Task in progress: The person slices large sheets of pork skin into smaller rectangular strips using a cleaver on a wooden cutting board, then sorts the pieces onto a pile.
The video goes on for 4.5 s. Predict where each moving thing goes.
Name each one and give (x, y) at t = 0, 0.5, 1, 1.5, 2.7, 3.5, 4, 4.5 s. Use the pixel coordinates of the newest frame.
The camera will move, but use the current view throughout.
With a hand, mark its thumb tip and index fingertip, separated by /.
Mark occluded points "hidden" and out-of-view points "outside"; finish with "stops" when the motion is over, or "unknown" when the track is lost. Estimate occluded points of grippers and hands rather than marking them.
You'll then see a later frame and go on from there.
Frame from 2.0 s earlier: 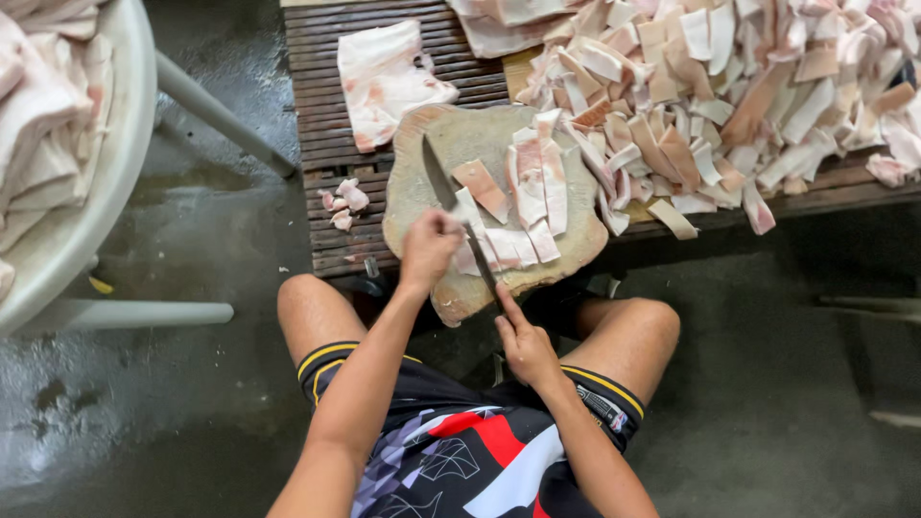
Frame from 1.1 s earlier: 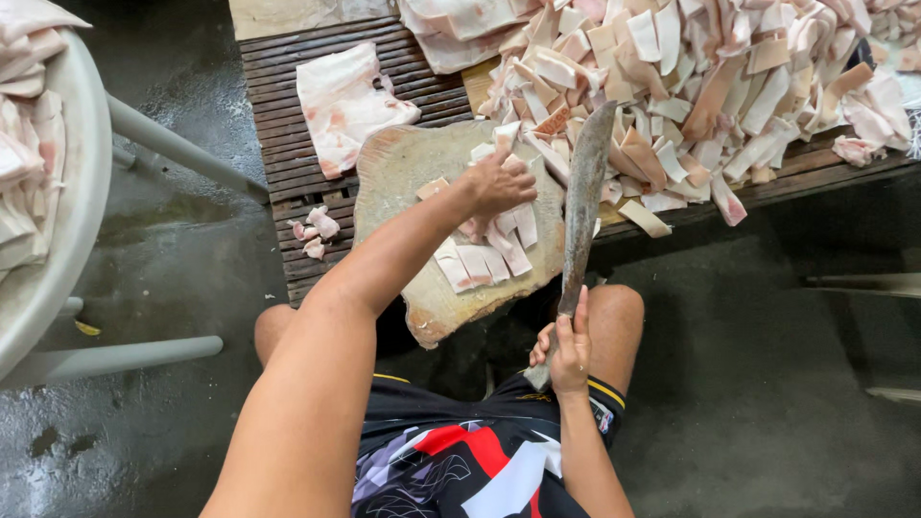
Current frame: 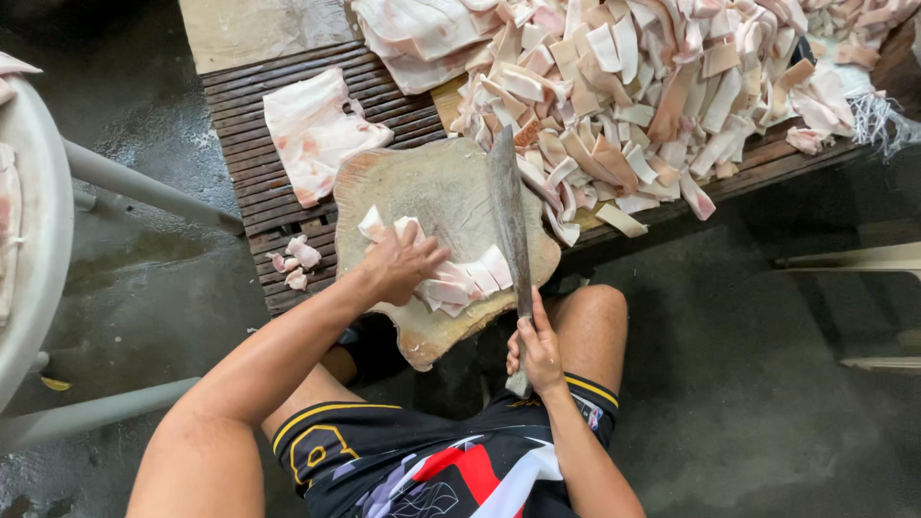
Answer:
long steel cleaver: (512, 237) (524, 240) (681, 122) (568, 206) (590, 188) (518, 213) (521, 222) (451, 230)
bunch of pork skin strips: (443, 270) (462, 245) outside hidden hidden hidden hidden hidden
short white pork skin strip: (497, 266) (497, 266) (497, 266) (511, 256) (606, 5) hidden hidden hidden
ragged pork skin sheet with a hole: (319, 131) (319, 131) (319, 131) (319, 131) (319, 131) (339, 89) (421, 254) (419, 266)
left hand: (403, 292)/(447, 248) (452, 239)/(445, 221) outside (505, 274)/(509, 237) (535, 60)/outside (325, 88)/(322, 98) (371, 228)/(374, 210) (373, 258)/(364, 244)
right hand: (522, 323)/(533, 290) (531, 330)/(543, 296) (642, 234)/(669, 206) (565, 301)/(578, 271) (565, 291)/(582, 261) (533, 286)/(541, 259) (540, 302)/(548, 271) (489, 330)/(491, 294)

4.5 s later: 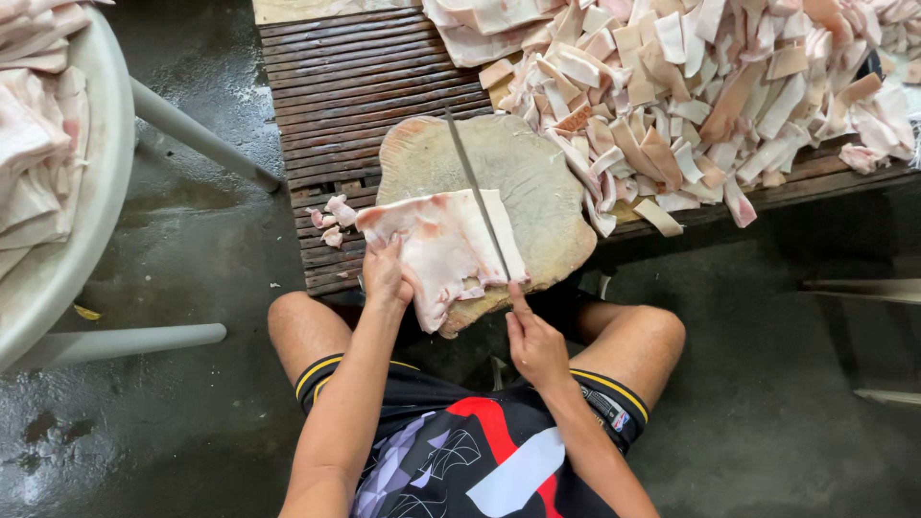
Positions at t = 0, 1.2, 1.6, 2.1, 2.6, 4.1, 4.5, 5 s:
long steel cleaver: (482, 213) (635, 158) (489, 218) (466, 215) (513, 208) (565, 148) (468, 230) (569, 139)
left hand: (399, 236)/(391, 222) (416, 234)/(411, 222) (416, 232)/(412, 220) (412, 219)/(407, 208) (427, 197)/(431, 196) (412, 255)/(412, 240) (405, 250)/(405, 233) (394, 236)/(390, 226)
right hand: (509, 315)/(515, 279) (559, 317)/(585, 283) (523, 307)/(526, 275) (505, 315)/(509, 284) (551, 303)/(557, 270) (564, 333)/(591, 293) (508, 324)/(510, 288) (536, 337)/(566, 310)

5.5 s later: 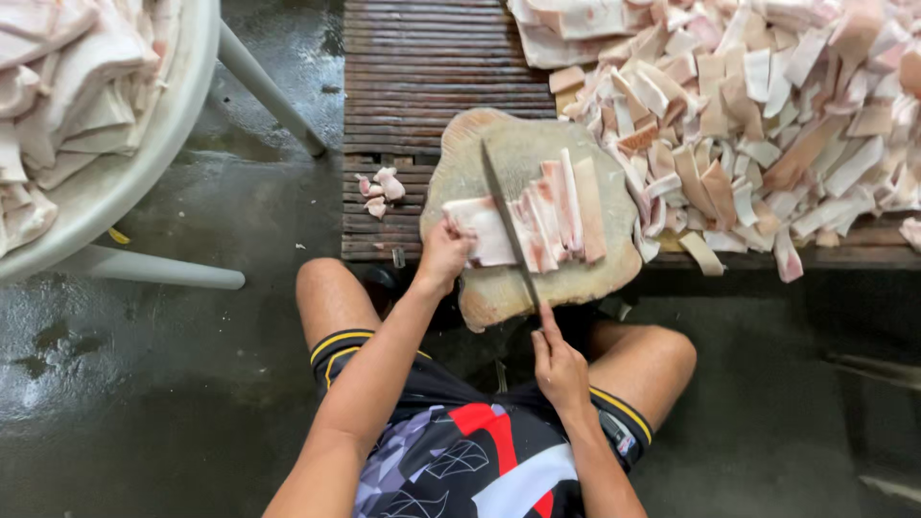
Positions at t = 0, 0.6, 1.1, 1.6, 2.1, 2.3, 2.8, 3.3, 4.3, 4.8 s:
long steel cleaver: (509, 230) (602, 184) (515, 218) (491, 227) (493, 222) (512, 241) (695, 244) (694, 248) (708, 239) outside
ragged pork skin sheet with a hole: (481, 232) (487, 239) (480, 240) (487, 237) (501, 240) (491, 237) hidden hidden hidden hidden
bunch of pink pork skin strips: (561, 213) (561, 213) (561, 213) (561, 213) (561, 213) (561, 213) (561, 213) (584, 228) (554, 227) (542, 231)
left hand: (476, 239)/(474, 224) (466, 223)/(466, 215) (465, 249)/(460, 240) (460, 245)/(458, 244) (496, 259)/(489, 254) (485, 236)/(486, 216) (511, 240)/(604, 221) (536, 251)/(639, 256) (571, 259)/(588, 234) (572, 248)/(575, 222)
right hand: (534, 332)/(542, 298) (593, 357)/(619, 317) (540, 325)/(549, 291) (523, 336)/(535, 305) (520, 333)/(532, 295) (535, 350)/(550, 312) (649, 343)/(649, 306) (652, 330)/(655, 299) (640, 332)/(649, 310) (888, 428)/outside

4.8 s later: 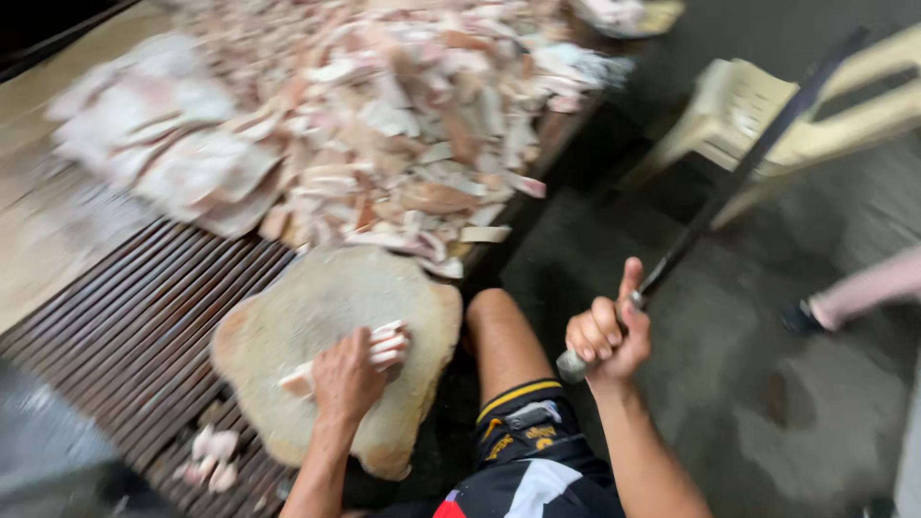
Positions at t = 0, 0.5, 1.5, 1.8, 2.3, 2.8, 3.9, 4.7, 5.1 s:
long steel cleaver: (727, 194) (508, 245) (465, 244) (464, 239) (460, 258) (415, 328) (407, 329) (413, 250) (350, 355)
bunch of pink pork skin strips: (353, 360) (341, 271) hidden hidden hidden hidden hidden hidden hidden
square white pork skin sheet: (209, 170) (209, 170) (235, 180) (214, 163) (348, 307) (366, 370) (344, 371) (346, 365) (332, 365)
left hand: (382, 356)/(363, 339) (341, 252)/(322, 231) (248, 192)/(249, 196) (199, 163)/(188, 163) (280, 335)/(282, 304) (324, 360)/(315, 353) (339, 435)/(321, 421) (327, 431)/(301, 416) (294, 414)/(250, 409)
right hand: (632, 305)/(636, 265) (504, 362)/(492, 333) (477, 311)/(461, 284) (482, 331)/(462, 304) (488, 367)/(469, 341) (462, 395)/(448, 380) (483, 419)/(467, 378) (458, 447)/(448, 420) (434, 419)/(416, 385)

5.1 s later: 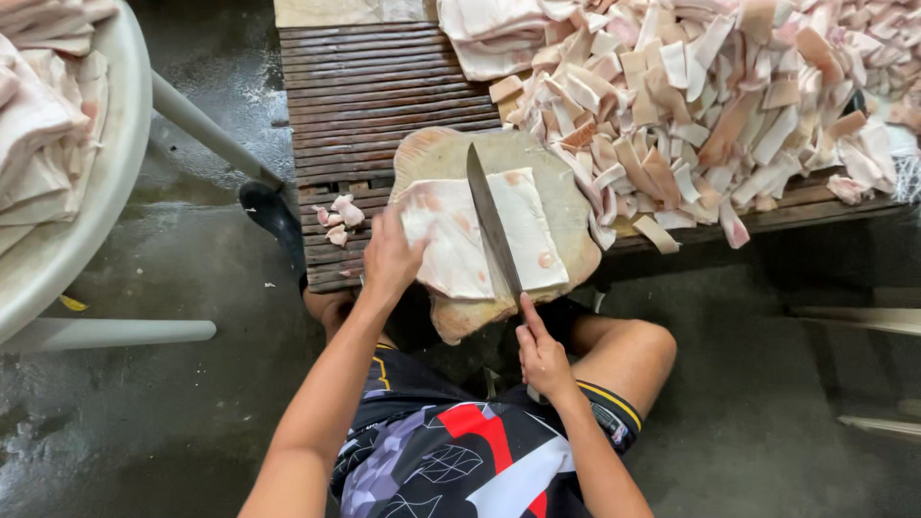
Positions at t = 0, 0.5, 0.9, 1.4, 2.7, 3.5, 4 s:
long steel cleaver: (497, 237) (485, 240) (530, 214) (474, 234) (480, 239) (482, 241) (506, 232)
square white pork skin sheet: (476, 235) (460, 250) (451, 238) (439, 262) stops
rectangular white half sheet of pork skin: (530, 227) (530, 227) (551, 232) (542, 231) stops
left hand: (426, 246)/(403, 216) (455, 232)/(454, 201) (416, 238)/(413, 215) (402, 274)/(400, 253) (407, 277)/(401, 251) (418, 271)/(414, 251) (419, 268)/(410, 261)
right hand: (519, 336)/(524, 301) (507, 327)/(510, 290) (552, 296)/(556, 263) (494, 332)/(498, 297) (510, 344)/(513, 312) (514, 336)/(518, 302) (523, 329)/(529, 293)

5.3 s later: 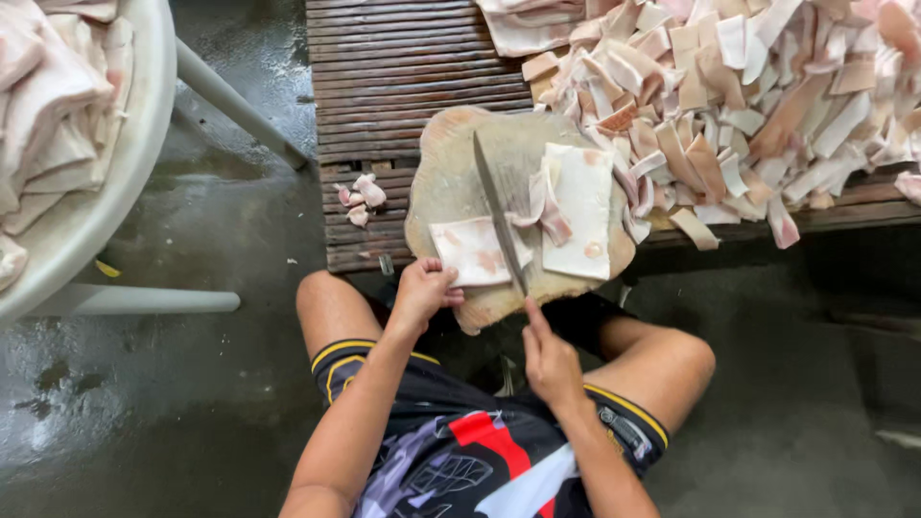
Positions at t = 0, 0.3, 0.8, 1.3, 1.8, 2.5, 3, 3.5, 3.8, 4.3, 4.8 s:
long steel cleaver: (501, 227) (581, 156) (510, 198) (477, 214) (662, 204) (663, 223) (658, 229) (492, 247) (557, 204) (531, 199) (768, 144)
square white pork skin sheet: (472, 250) (472, 241) (470, 229) (478, 222) hidden hidden hidden hidden hidden hidden hidden
rectangular white half sheet of pork skin: (577, 210) (577, 210) (577, 210) (577, 210) (577, 210) (575, 198) (577, 158) (443, 98) (482, 169) (474, 219) (475, 221)
bunch of curled pork skin strips: (544, 206) (544, 206) (544, 206) (544, 206) (549, 182) (578, 206) (578, 206) (578, 206) (598, 183) (604, 139) (604, 139)
left hand: (452, 258)/(449, 260) (458, 252)/(460, 256) (456, 241)/(457, 238) (436, 236)/(439, 238) (563, 215)/(578, 173) (552, 258)/(563, 260) (599, 175)/(579, 184) (452, 108)/(425, 109) (446, 173)/(430, 167) (430, 246)/(427, 216) (417, 238)/(418, 230)
right hand: (526, 319)/(530, 287) (574, 323)/(593, 279) (531, 295)/(539, 257) (504, 324)/(506, 284) (610, 322)/(629, 288) (626, 309)/(638, 277) (618, 308)/(630, 281) (545, 345)/(545, 304) (586, 289)/(592, 255) (555, 317)/(563, 283) (641, 348)/(656, 334)

